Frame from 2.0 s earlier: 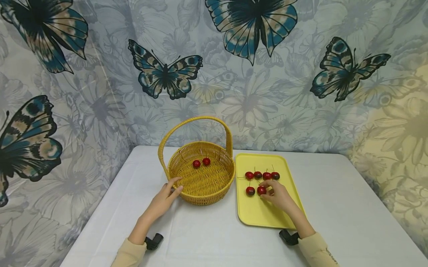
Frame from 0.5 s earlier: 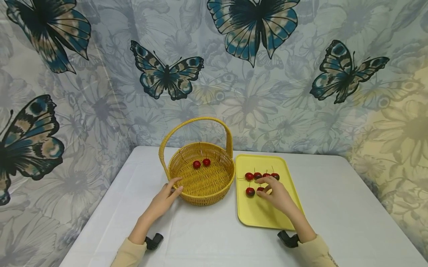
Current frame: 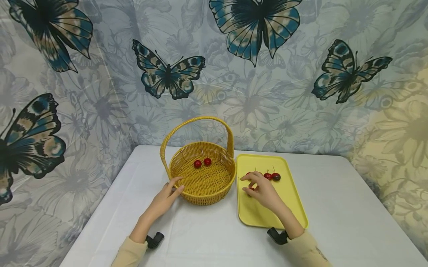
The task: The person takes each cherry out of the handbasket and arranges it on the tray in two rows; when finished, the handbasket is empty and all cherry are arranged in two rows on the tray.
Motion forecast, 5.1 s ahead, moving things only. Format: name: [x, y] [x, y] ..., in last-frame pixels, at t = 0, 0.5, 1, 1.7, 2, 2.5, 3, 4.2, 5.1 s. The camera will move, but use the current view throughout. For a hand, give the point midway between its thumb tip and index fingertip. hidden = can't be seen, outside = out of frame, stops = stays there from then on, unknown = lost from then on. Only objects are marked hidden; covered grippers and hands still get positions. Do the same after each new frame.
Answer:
right hand: [248, 185] [230, 178] [217, 169] [202, 157] [202, 158] [204, 162] [203, 166] [198, 161] [207, 161]

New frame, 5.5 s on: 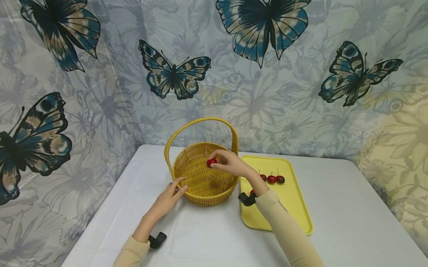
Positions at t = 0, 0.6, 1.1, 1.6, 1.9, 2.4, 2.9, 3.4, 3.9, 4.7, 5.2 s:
red cherry: [211, 163] [224, 166] [236, 170] [246, 172] [254, 174] [264, 180] [274, 185] [278, 190] [279, 194] stops
right hand: [216, 164] [228, 167] [240, 172] [250, 174] [258, 177] [267, 182] [279, 187] [283, 193] stops

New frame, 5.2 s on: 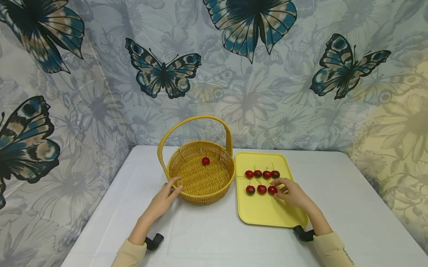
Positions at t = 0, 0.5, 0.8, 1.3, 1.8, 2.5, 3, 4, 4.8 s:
right hand: [280, 190] [280, 190] [281, 190] [282, 188] [276, 186] [259, 185] [242, 180] [221, 170] [214, 162]

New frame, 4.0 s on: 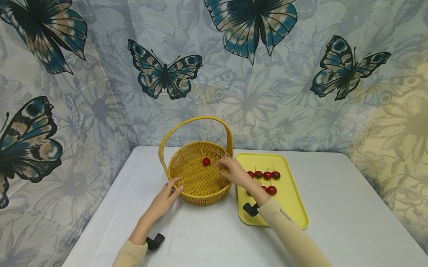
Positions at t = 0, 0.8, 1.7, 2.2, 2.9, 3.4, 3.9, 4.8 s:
red cherry: [207, 162] [207, 162] [207, 162] [209, 164] [209, 165] [207, 165] [211, 164] [217, 168]
right hand: [221, 170] [215, 163] [213, 161] [212, 165] [212, 167] [211, 166] [214, 165] [219, 170]

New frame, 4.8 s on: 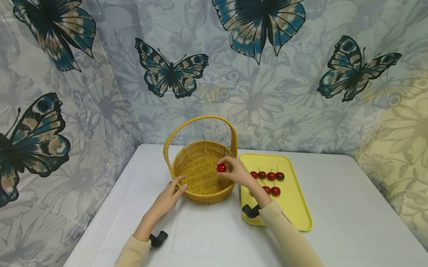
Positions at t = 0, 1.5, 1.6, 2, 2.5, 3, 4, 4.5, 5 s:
red cherry: [221, 168] [250, 172] [252, 172] [263, 174] [277, 178] [286, 184] [287, 189] stops
right hand: [223, 169] [254, 173] [256, 173] [266, 176] [281, 179] [291, 185] [292, 190] stops

